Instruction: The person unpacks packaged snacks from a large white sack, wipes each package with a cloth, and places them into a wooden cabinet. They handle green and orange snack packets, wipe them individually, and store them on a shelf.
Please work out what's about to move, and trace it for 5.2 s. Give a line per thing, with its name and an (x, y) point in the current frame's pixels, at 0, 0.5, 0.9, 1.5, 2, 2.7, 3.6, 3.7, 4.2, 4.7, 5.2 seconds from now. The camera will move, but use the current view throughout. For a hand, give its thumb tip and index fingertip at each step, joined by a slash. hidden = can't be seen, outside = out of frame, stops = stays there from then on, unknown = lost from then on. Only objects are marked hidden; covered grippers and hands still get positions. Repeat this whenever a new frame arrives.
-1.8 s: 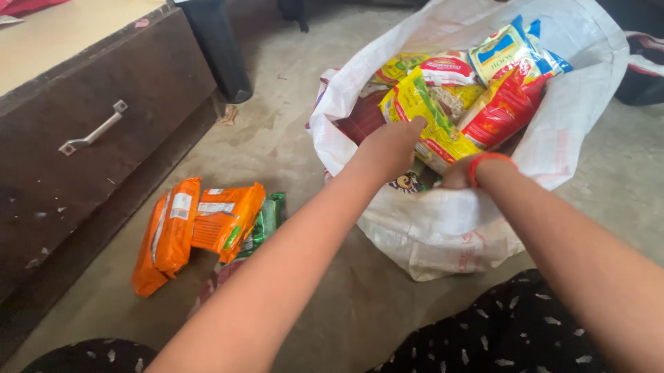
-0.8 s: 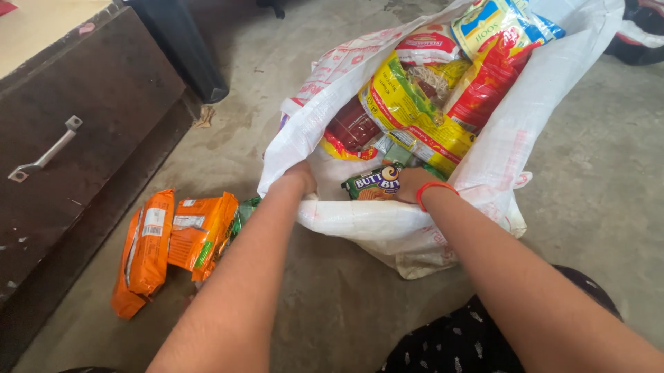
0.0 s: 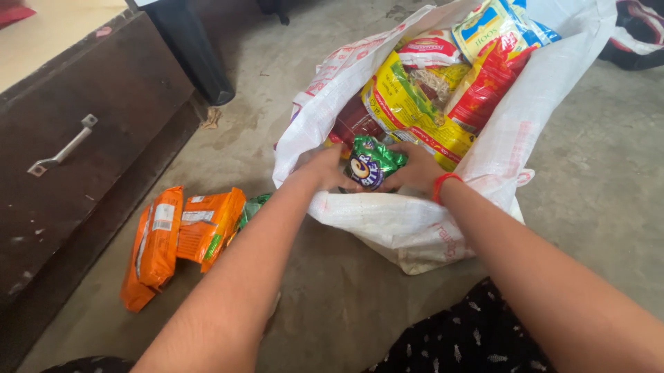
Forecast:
large white sack: (436, 176) (436, 176) (436, 176) (436, 176) (436, 176) (429, 179) (449, 166) (453, 167) (442, 163) (441, 153) (441, 153)
green Butter Bite packet: (373, 163) (334, 126) (204, 136) (144, 211) (172, 215) (162, 216) stops
green Good Day packet: hidden hidden hidden hidden hidden hidden (461, 172) (461, 172) (461, 172) (461, 172) (426, 175)
yellow noodle multipack: (415, 112) (415, 112) (415, 112) (415, 112) (415, 112) hidden (404, 113) (407, 114) (407, 113) (405, 103) (405, 103)
left hand: (356, 193)/(342, 149) (326, 162)/(298, 115) (232, 171)/(201, 130) (155, 229)/(130, 190) (147, 250)/(153, 210) (249, 156)/(249, 125) (432, 168)/(421, 147) (439, 172)/(427, 152) (416, 182)/(407, 149) (403, 193)/(390, 172) (402, 190)/(390, 168)
right hand: (384, 189)/(394, 149) (355, 149)/(336, 99) (231, 137)/(185, 111) (166, 204)/(139, 195) (177, 244)/(151, 233) (299, 132)/(308, 130) (509, 200)/(521, 199) (515, 214)/(526, 212) (443, 184)/(466, 171) (442, 207)/(443, 185) (431, 201)/(469, 166)

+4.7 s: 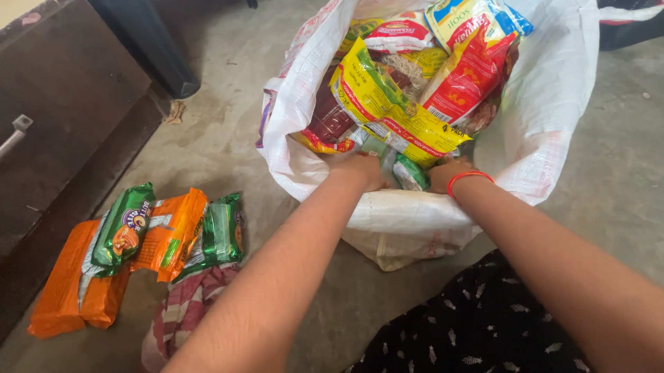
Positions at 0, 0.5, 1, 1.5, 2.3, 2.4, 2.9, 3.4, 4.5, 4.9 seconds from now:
green Good Day packet: hidden hidden hidden hidden (399, 151) (395, 154) (350, 136) (214, 159) (82, 238) (90, 231)
green Good Day packet: (409, 173) (410, 168) (405, 165) (405, 151) (444, 121) (436, 125) (386, 99) (265, 111) (118, 220) (115, 231)
left hand: (387, 187)/(373, 164) (385, 184)/(372, 161) (383, 182)/(373, 160) (396, 163)/(374, 155) (386, 116)/(387, 133) (385, 120)/(386, 135) (357, 110)/(368, 114) (235, 116)/(255, 118) (122, 219)/(112, 206) (139, 223)/(123, 197)
right hand: (426, 199)/(427, 176) (416, 193)/(453, 155) (406, 180)/(436, 161) (405, 160)/(412, 165) (461, 101)/(424, 113) (452, 98)/(415, 115) (408, 69)/(367, 88) (293, 78)/(270, 105) (128, 211)/(151, 209) (143, 219)/(157, 214)

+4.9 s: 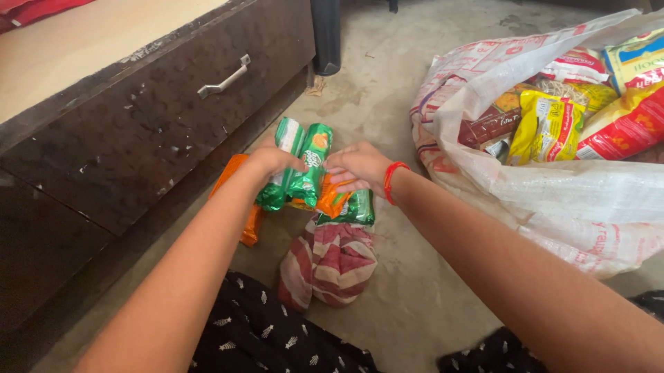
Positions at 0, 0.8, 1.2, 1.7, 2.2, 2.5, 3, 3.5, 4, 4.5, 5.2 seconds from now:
green Good Day packet: (281, 161) (296, 164) stops
green Good Day packet: (310, 165) (334, 167) stops
yellow noodle multipack: (547, 128) (547, 128) (575, 130) (566, 142) (542, 156) (540, 159) (546, 155) (555, 117) (527, 90) (567, 115) (567, 115)
red and yellow noodle pack: (622, 128) (622, 128) (622, 128) (645, 141) outside outside outside outside outside (637, 138) (647, 141)
small pale green box: (517, 165) (517, 165) (517, 165) (517, 165) (517, 165) (517, 165) (517, 165) (517, 165) (517, 165) (519, 171) (522, 180)
left hand: (306, 167)/(291, 144) (424, 112)/(423, 94) (563, 130)/(571, 117) (538, 172)/(561, 112) (496, 190)/(492, 171) (507, 201)/(493, 192) (529, 186)/(514, 187) (505, 112)/(517, 123) (479, 76)/(472, 90) (532, 182)/(538, 172) (510, 204)/(493, 166)
right hand: (326, 163)/(326, 164) (438, 108)/(424, 112) (642, 77)/(621, 78) (603, 139)/(627, 116) (566, 214)/(565, 168) (559, 223)/(552, 195) (538, 220)/(531, 214) (588, 149)/(559, 152) (569, 184)/(559, 179) (557, 172)/(555, 169) (592, 166)/(581, 173)

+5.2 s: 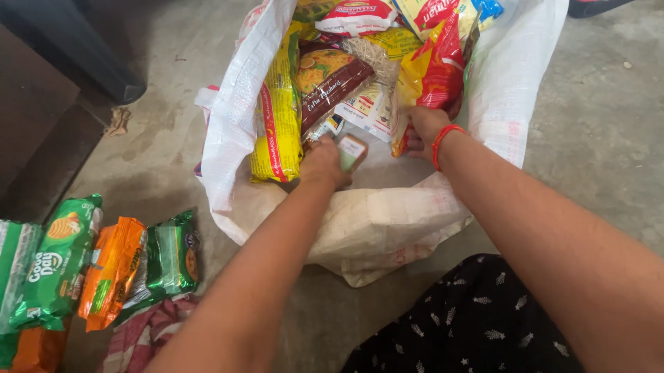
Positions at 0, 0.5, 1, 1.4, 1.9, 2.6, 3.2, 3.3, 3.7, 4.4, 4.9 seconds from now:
large white sack: (373, 161) (373, 161) (373, 161) (373, 161) (373, 161) (373, 169) (363, 171) (366, 170) (366, 169) (359, 128) (358, 122)
yellow noodle multipack: (277, 114) (277, 114) (230, 99) (249, 112) (245, 109) (245, 109) (245, 109) (245, 109) (245, 109) (245, 109) (242, 104)
red and yellow noodle pack: (428, 81) (432, 69) (423, 80) (422, 82) (334, 120) (345, 158) (317, 169) (317, 166) (324, 159) stops
dark brown food packet: (330, 83) (330, 83) (295, 80) (308, 86) (302, 88) (302, 88) (302, 88) (302, 88) (318, 73) (300, 89) (272, 93)
left hand: (350, 180)/(324, 144) (324, 110)/(325, 106) (241, 100)/(255, 98) (262, 149)/(269, 128) (320, 86)/(331, 115) (340, 128)/(340, 105) (383, 196)/(391, 186) (389, 200)/(385, 178) (310, 101)/(319, 54) outside (211, 29)/(223, 27)
right hand: (408, 115)/(406, 122) (398, 121)/(395, 103) (424, 75)/(471, 38) (405, 95)/(429, 70) (330, 127)/(332, 122) (439, 153)/(432, 119) (423, 211)/(424, 198) (422, 207)/(421, 194) (382, 81)/(396, 16) (321, 99)/(328, 47) (240, 154)/(266, 121)

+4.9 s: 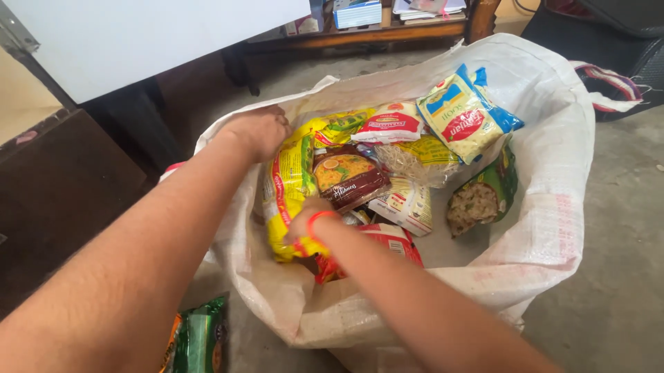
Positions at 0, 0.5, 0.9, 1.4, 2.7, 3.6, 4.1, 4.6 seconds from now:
large white sack: (399, 223) (399, 233) (406, 239) (416, 242) (416, 242) (432, 275) (330, 276) (330, 276)
green Good Day packet: (50, 350) (50, 350) (50, 350) (50, 350) (50, 350) (50, 350) (50, 350) outside
yellow noodle multipack: (289, 197) (389, 224) (394, 226) (389, 214) (424, 184) stops
red and yellow noodle pack: (379, 249) (379, 249) (379, 249) (327, 261) (344, 248) stops
dark brown food packet: (348, 178) (348, 178) (348, 178) (330, 183) (331, 189) (343, 189) stops
left hand: (275, 140)/(285, 137) (272, 141)/(280, 139) (267, 155)/(274, 145) (292, 237)/(295, 219) (300, 259)/(321, 244) (140, 341)/(173, 269) outside/(57, 351) outside
right hand: (285, 246)/(309, 212) (458, 249)/(465, 241) (473, 244)/(459, 233) (349, 286)/(313, 264) (384, 242)/(368, 222) (169, 321)/(165, 285) outside/(49, 348) outside/(140, 360)

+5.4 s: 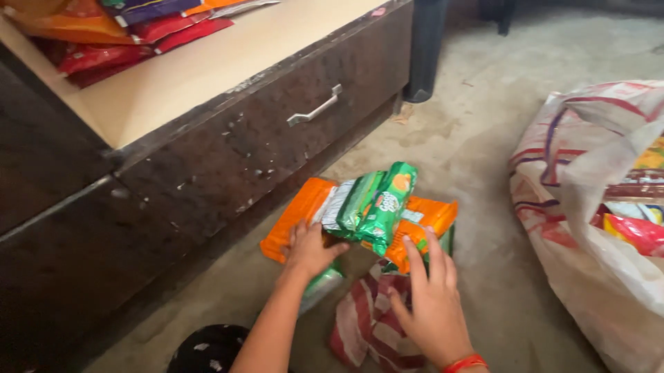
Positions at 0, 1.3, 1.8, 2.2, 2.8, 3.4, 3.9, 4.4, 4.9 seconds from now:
orange Cheese Cracker packet: (301, 220) (317, 196) (384, 270) (375, 256) (354, 248) (351, 247) (341, 250) (330, 244) (350, 243)
red and white striped cloth: (373, 321) (408, 242) (414, 272) (379, 263) (372, 234) (375, 224) (444, 259) (383, 263) (454, 236)
left hand: (346, 250)/(316, 221) (278, 208)/(320, 206) (341, 238)/(380, 227) (329, 237)/(377, 224) (317, 241)/(352, 221) (312, 230)/(350, 212) (295, 232)/(345, 204) (294, 237)/(332, 210) (303, 227)/(336, 206)
right hand: (393, 293)/(409, 239) (454, 224)/(455, 208) (406, 274)/(405, 248) (365, 322)/(368, 265) (349, 276)/(350, 233) (350, 251)/(362, 217) (464, 281)/(480, 260) (351, 324)/(347, 305) (504, 223)/(481, 219)

